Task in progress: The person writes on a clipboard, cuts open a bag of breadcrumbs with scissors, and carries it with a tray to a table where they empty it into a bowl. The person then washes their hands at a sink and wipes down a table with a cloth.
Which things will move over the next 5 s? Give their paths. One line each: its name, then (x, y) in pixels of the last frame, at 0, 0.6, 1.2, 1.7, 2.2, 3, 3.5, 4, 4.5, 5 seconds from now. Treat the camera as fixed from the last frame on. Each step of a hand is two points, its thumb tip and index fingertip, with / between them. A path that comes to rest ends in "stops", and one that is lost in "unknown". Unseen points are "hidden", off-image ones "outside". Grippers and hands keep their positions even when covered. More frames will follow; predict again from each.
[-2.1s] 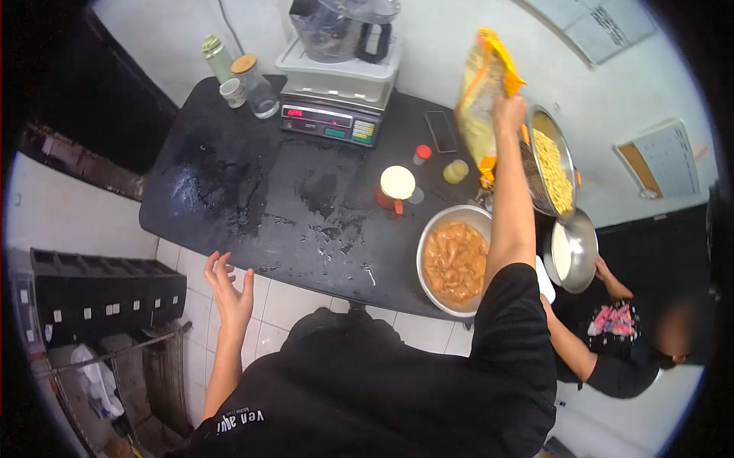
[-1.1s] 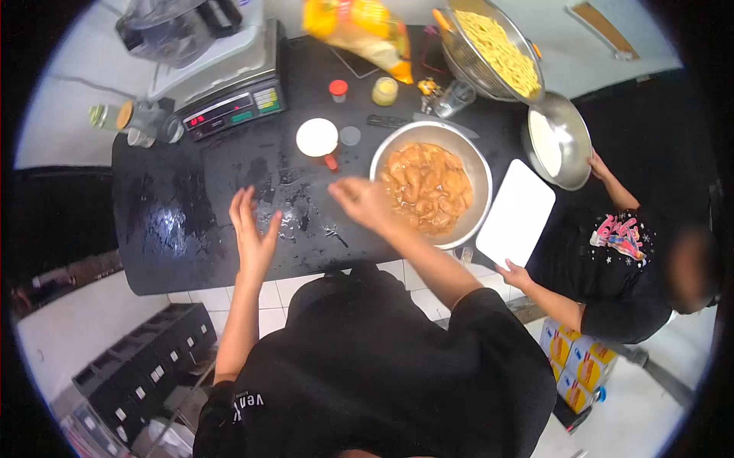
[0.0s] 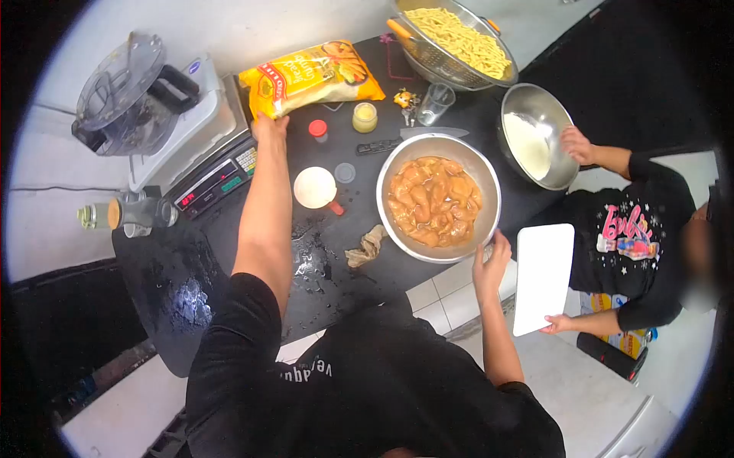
yellow bag of bread crumbs: (312, 78) (349, 42) (362, 44) (358, 32) (346, 27) (313, 43) hidden hidden hidden hidden
left hand: (259, 107)/(261, 106) (315, 13)/(317, 11) (313, 5)/(317, 3) outside outside (269, 279)/(240, 278) (265, 444)/(251, 456) outside outside outside
right hand: (477, 246)/(493, 233) (455, 249)/(451, 247) (449, 249)/(444, 248) (453, 247)/(446, 247) (448, 248)/(442, 248) (413, 274)/(403, 266) (303, 377)/(281, 366) outside outside outside

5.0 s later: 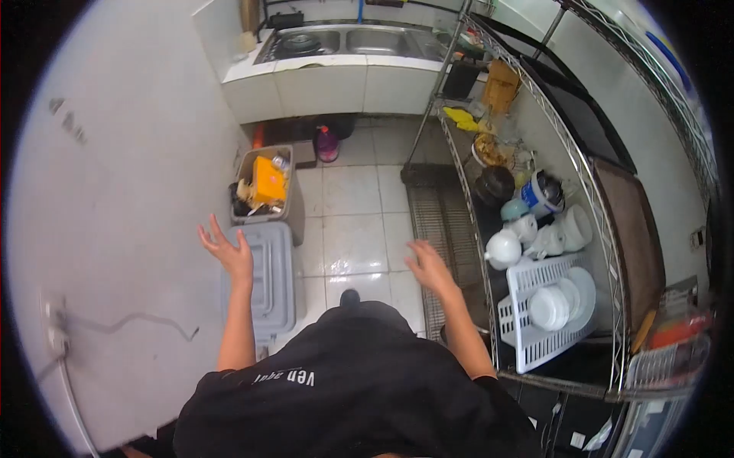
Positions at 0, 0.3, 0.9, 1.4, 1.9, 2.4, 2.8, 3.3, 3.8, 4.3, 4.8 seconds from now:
yellow and grey cloth: (463, 119) (463, 119) (455, 118) (408, 20) (373, 23) (374, 27) (376, 22) (374, 25) (375, 21) stops
left hand: (238, 231)/(212, 215) (350, 137)/(342, 108) (294, 48)/(281, 35) outside outside (369, 16)/(376, 17) (381, 25)/(380, 25) (373, 31)/(366, 26) (373, 15)/(372, 14) (390, 48)/(388, 46) (373, 24)/(371, 19)
right hand: (407, 260)/(409, 244) (405, 159)/(406, 153) (454, 115)/(461, 114) (419, 12)/(424, 11) (370, 21)/(371, 24) (372, 14)/(372, 14) (378, 10)/(379, 11) (384, 24)/(375, 25) (375, 27)/(370, 28) (362, 38)/(364, 42) (373, 19)/(369, 27)

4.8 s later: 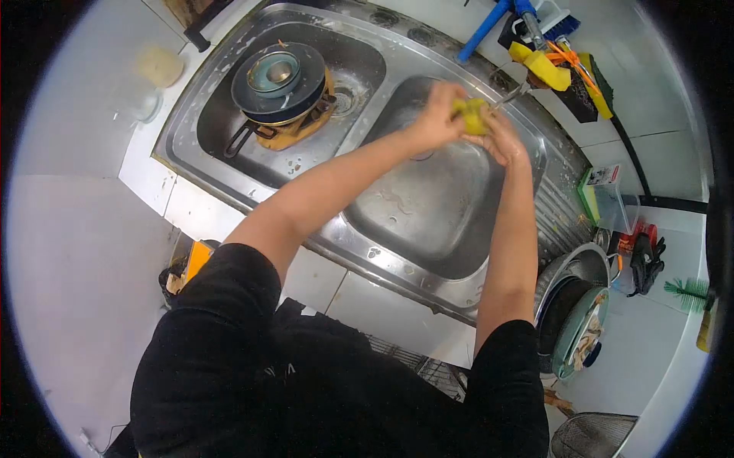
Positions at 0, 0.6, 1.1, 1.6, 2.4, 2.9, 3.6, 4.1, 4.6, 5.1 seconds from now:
yellow and grey cloth: (471, 116) (502, 119) (466, 114) (458, 159) hidden hidden (128, 266) (149, 363) (158, 455) (161, 446)
left hand: (473, 129)/(480, 111) (475, 135)/(469, 109) (458, 118)/(455, 127) (468, 167)/(470, 157) (436, 227)/(435, 210) (389, 244)/(390, 228) (156, 252)/(168, 252) (134, 338)/(148, 344) (139, 445)/(148, 444) (161, 450)/(154, 445)
right hand: (490, 98)/(467, 108) (555, 125)/(549, 117) (476, 95)/(474, 91) (454, 125)/(438, 116) (386, 146)/(393, 147) (386, 167)/(395, 174) (564, 45)/(560, 40) outside (176, 425)/(164, 414) (158, 439)/(157, 433)

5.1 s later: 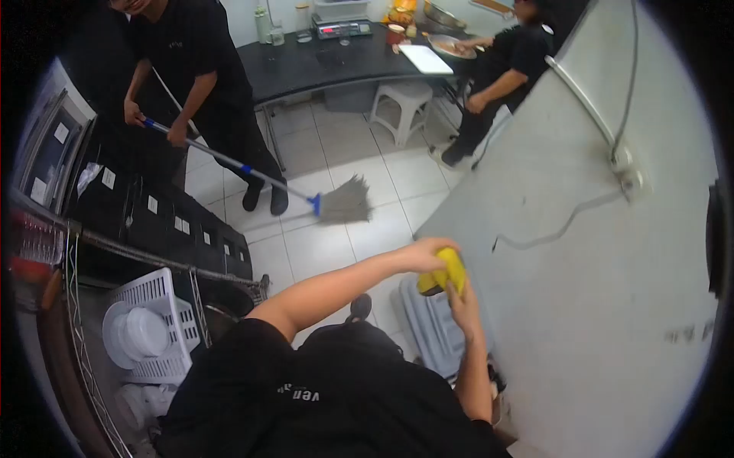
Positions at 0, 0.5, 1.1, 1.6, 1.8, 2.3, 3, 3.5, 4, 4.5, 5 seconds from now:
yellow and grey cloth: (444, 273) (365, 145) (375, 60) (376, 19) (371, 46) (366, 33) (360, 46) (349, 49) (387, 63) (360, 48) (357, 42)
left hand: (443, 266)/(456, 250) (358, 153)/(353, 144) (362, 53)/(358, 52) (365, 22)/(357, 18) (362, 58)/(359, 55) (354, 33)/(352, 33) (339, 60)/(344, 54) (310, 48)/(312, 44) (337, 37)/(338, 35) (349, 40)/(337, 36) (349, 38)/(334, 33)
right hand: (453, 279)/(455, 275) (372, 138)/(370, 135) (390, 60)/(387, 54) (401, 25)/(397, 21) (399, 57)/(397, 54) (391, 35)/(391, 33) (389, 55)/(392, 56) (345, 54)/(353, 48) (386, 66)/(386, 63) (353, 53)/(352, 47) (356, 45)/(354, 42)

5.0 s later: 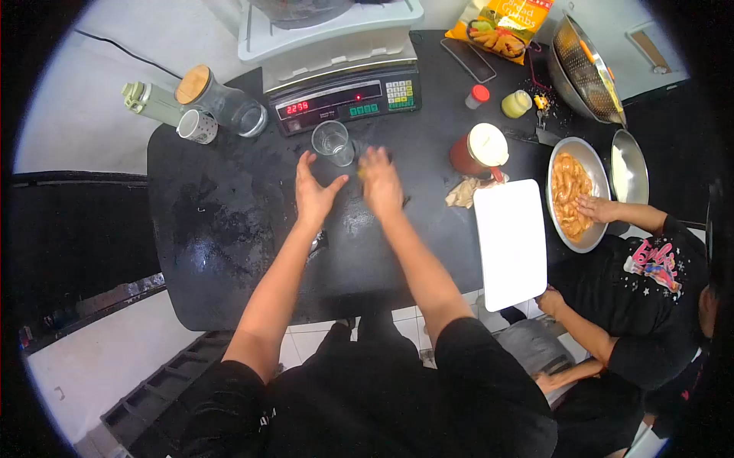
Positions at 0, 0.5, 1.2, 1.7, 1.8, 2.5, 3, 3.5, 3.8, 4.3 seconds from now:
yellow and grey cloth: (372, 167) (355, 136) (241, 176) (399, 167) (377, 187) (292, 229) (288, 241) (295, 240) stops
clear plastic cup: (334, 143) (307, 149) (181, 233) (200, 181) (205, 173) (232, 155) stops
pale green water bottle: (155, 104) (155, 104) (155, 104) (155, 104) (155, 104) (153, 107) (118, 233) (167, 395) outside (559, 419)
left hand: (344, 178)/(305, 153) (328, 161)/(301, 147) (193, 231)/(176, 224) (213, 190)/(194, 182) (217, 182)/(197, 176) (149, 92)/(139, 79) (107, 231)/(100, 221) (141, 450)/(104, 427) unknown
right hand: (369, 175)/(363, 159) (351, 145)/(354, 132) (235, 192)/(235, 177) (390, 182)/(396, 166) (370, 203)/(380, 186) (276, 244)/(274, 227) (255, 263)/(264, 234) (195, 409)/(179, 356) (374, 447)/(487, 397) (569, 375)/(588, 382)

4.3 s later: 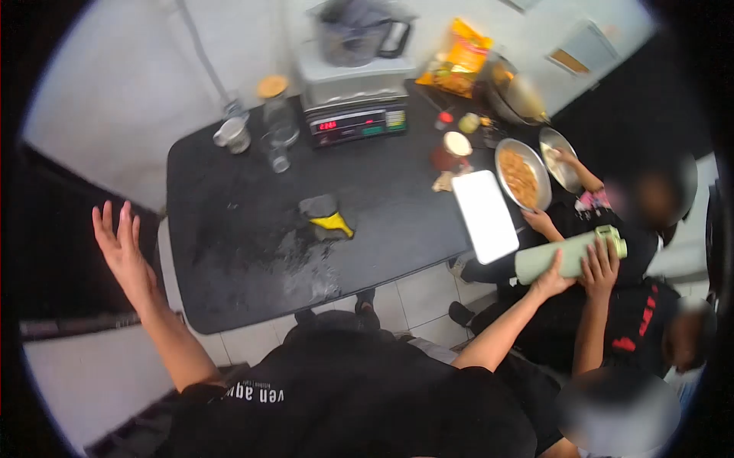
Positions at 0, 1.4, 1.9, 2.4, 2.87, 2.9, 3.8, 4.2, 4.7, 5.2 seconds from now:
yellow and grey cloth: (327, 218) (238, 198) (347, 200) (200, 285) (339, 253) (314, 260) (188, 242) (188, 223) (187, 146) (205, 171)
pale green water bottle: (568, 258) (510, 351) stops
left hand: (121, 214)/(99, 207) (187, 297)/(181, 292) (186, 297)/(180, 291) (186, 299)/(182, 292) (186, 298)/(181, 292) (186, 298)/(181, 292) (178, 279)/(172, 277) (183, 275)/(171, 273) stops
right hand: (559, 250)/(576, 257) (228, 200)/(238, 189) (344, 206)/(347, 196) (185, 298)/(179, 290) (331, 263)/(336, 255) (308, 270)/(312, 261) (186, 258)/(175, 256) (183, 233)/(174, 230) (173, 152)/(177, 144) (198, 186)/(195, 173)

